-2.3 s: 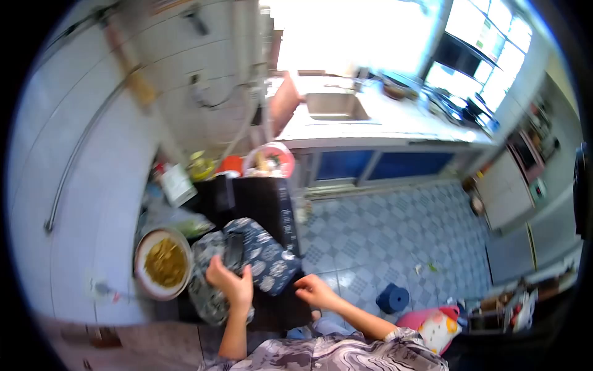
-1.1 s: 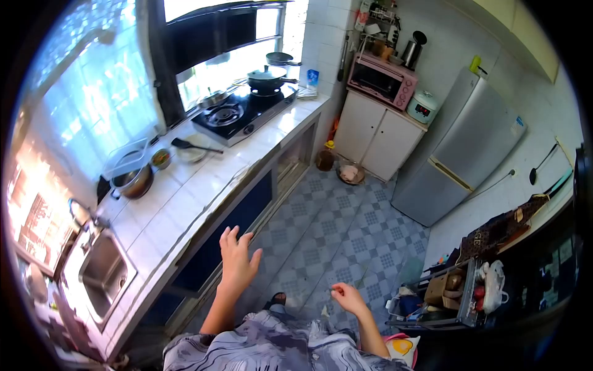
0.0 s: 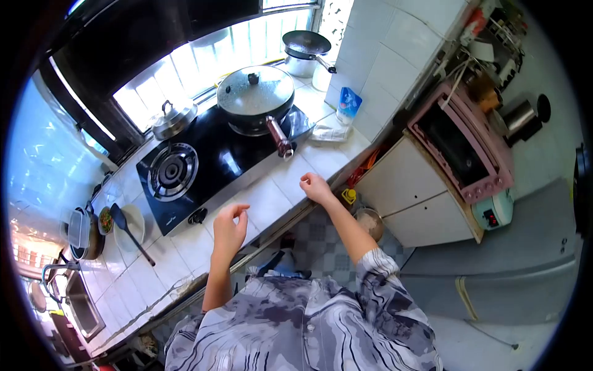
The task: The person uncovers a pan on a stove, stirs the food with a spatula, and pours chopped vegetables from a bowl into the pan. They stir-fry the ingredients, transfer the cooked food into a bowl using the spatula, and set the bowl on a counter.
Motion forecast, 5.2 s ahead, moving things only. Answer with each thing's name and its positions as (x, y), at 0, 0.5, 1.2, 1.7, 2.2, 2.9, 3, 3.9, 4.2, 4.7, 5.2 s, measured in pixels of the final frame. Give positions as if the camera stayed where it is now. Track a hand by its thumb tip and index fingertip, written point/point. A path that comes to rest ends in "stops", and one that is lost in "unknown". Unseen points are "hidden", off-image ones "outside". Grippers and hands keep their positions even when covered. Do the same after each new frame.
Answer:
glass lid with black knob: (255, 91) (255, 91) (255, 91) (255, 91) (255, 91) (253, 91) (254, 90) (160, 123) (68, 245) hidden hidden
black spatula: (129, 232) (129, 232) (129, 232) (129, 232) (127, 230) (143, 230) (149, 227) (135, 279) (128, 357) outside outside
left hand: (245, 214)/(247, 208) (278, 132)/(281, 134) (286, 129)/(285, 129) (184, 187)/(171, 189) (148, 251)/(147, 258) (177, 259)/(177, 265) (185, 255)/(185, 261) (170, 310)/(172, 312) outside outside outside
right hand: (301, 184)/(303, 182) (289, 149)/(294, 156) (289, 151)/(290, 161) (290, 146)/(290, 158) (323, 121)/(318, 127) (246, 82)/(251, 74) (249, 80)/(251, 74) (145, 118)/(146, 103) (53, 243)/(53, 230) unknown

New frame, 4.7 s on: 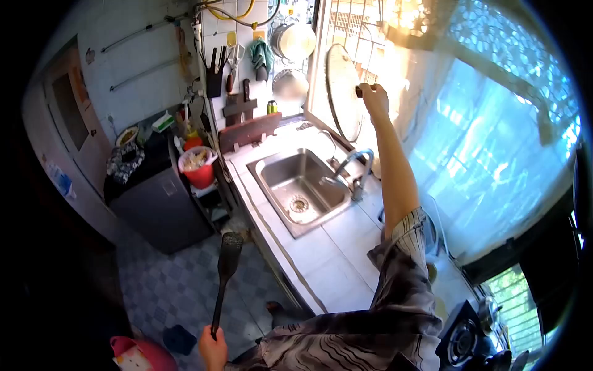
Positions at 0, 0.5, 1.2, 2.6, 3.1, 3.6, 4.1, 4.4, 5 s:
glass lid with black knob: (344, 94) (314, 79) (323, 88) hidden hidden outside outside outside (499, 369)
black spatula: (224, 280) (223, 193) hidden hidden outside outside hidden hidden hidden
left hand: (220, 331)/(216, 332) (201, 228)/(198, 230) (211, 169)/(209, 168) outside outside unknown
right hand: (360, 89)/(366, 93) (325, 71)/(324, 75) (328, 82)/(330, 83) unknown

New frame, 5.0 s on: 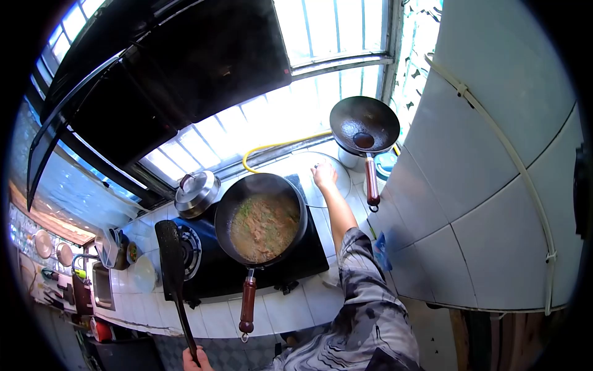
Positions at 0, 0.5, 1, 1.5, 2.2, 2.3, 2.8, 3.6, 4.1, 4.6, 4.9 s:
black wok with red-brown handle: (260, 220) (260, 220) (260, 220) (260, 220) (254, 220) (254, 220) (249, 224) (242, 230) (239, 232) (235, 237) (231, 239)
glass lid with black knob: (317, 179) (312, 174) (297, 191) stops
black spatula: (177, 288) (188, 277) (233, 244) (237, 235) (236, 257) (238, 243) (245, 238) (256, 196) (231, 261) (234, 245) (220, 276)
left hand: (201, 349)/(201, 349) (201, 341)/(203, 341) (251, 315)/(255, 302) (233, 308)/(242, 306) (254, 308)/(257, 303) (255, 308)/(258, 304) (256, 315)/(260, 309) (247, 314)/(253, 310) stops
right hand: (312, 169)/(322, 165) (311, 162)/(322, 157) (240, 299)/(243, 294) (257, 254)/(257, 245) (253, 266)/(260, 260) (257, 260)/(262, 255) (265, 248)/(268, 244) (269, 200)/(275, 197) (242, 243)/(246, 237) (250, 239)/(255, 234) (235, 279)/(239, 278)

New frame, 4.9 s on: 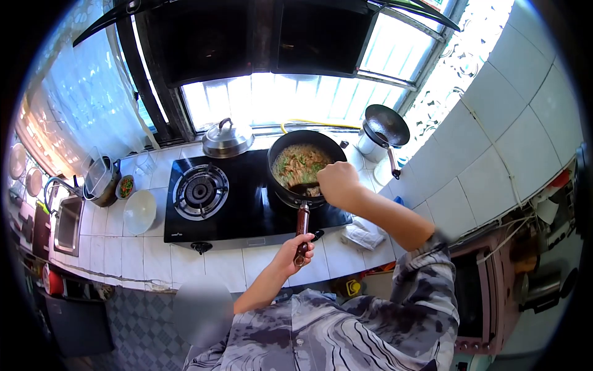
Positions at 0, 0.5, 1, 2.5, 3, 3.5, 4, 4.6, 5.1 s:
black wok with red-brown handle: (307, 166) (307, 166) (305, 166) (305, 166) (306, 165) (306, 158) (303, 158) stops
black spatula: (310, 186) (332, 186) (337, 167) (318, 180) (322, 176) (328, 178) (334, 159) (346, 153) (311, 158)
left hand: (309, 235)/(312, 237) (308, 235)/(312, 238) (289, 235)/(291, 225) (298, 260)/(302, 260) (310, 230)/(310, 232) (313, 234)/(311, 232) (309, 234)/(308, 232) (309, 234)/(309, 233) (297, 231)/(297, 231)
right hand: (331, 187)/(331, 188) (350, 181)/(351, 182) (353, 164)/(355, 162) (351, 174)/(344, 173) (345, 175)/(345, 173) (349, 182)/(350, 179) (351, 158)/(359, 158) (363, 150)/(374, 147) (337, 158)/(346, 159)

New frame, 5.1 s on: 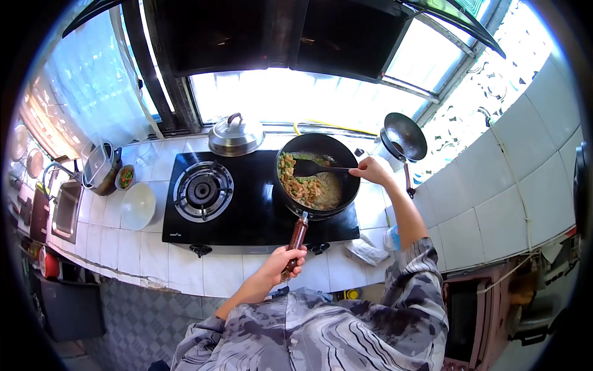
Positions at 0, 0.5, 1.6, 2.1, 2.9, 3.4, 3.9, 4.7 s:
black spatula: (325, 169) (358, 161) (346, 142) (323, 172) (340, 194) (310, 181) (342, 175) (345, 187)
left hand: (304, 252)/(304, 251) (303, 253)/(297, 247) (301, 255)/(293, 246) (300, 255)/(293, 247) (307, 258)/(308, 252) stops
right hand: (353, 172)/(362, 173) (383, 161)/(395, 160) (374, 134)/(373, 131) (344, 147)/(339, 148) (366, 173)/(367, 171) (340, 174)/(342, 171) (378, 177)/(383, 177) (383, 191)/(385, 190)

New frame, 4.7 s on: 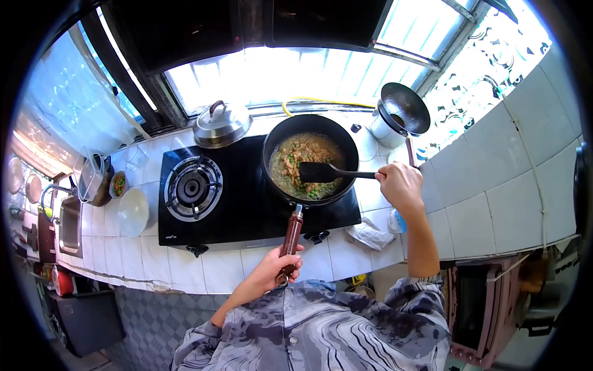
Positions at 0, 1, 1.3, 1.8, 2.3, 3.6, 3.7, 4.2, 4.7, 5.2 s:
black spatula: (337, 173) (322, 172) (325, 168) (322, 160) (319, 174) (322, 172) (325, 169) (328, 173) (344, 176) (357, 167)
green pea: hidden hidden hidden hidden hidden (261, 177) (261, 184) (266, 240) (287, 365) hidden
left hand: (298, 256)/(301, 249) (300, 257)/(301, 249) (301, 256)/(302, 249) (301, 255)/(302, 248) (300, 257)/(302, 249) (253, 167)/(252, 161) (236, 169)/(236, 164) (245, 175)/(247, 172) (267, 367)/(285, 337) (260, 256)/(277, 260)
right hand: (381, 176)/(384, 174) (361, 181)/(365, 184) (360, 179)/(364, 181) (353, 171)/(357, 173) (355, 183)/(358, 187) (365, 187)/(366, 187) (368, 185)/(370, 185) (372, 193)/(373, 193) (382, 205)/(386, 205) (394, 185)/(398, 188)

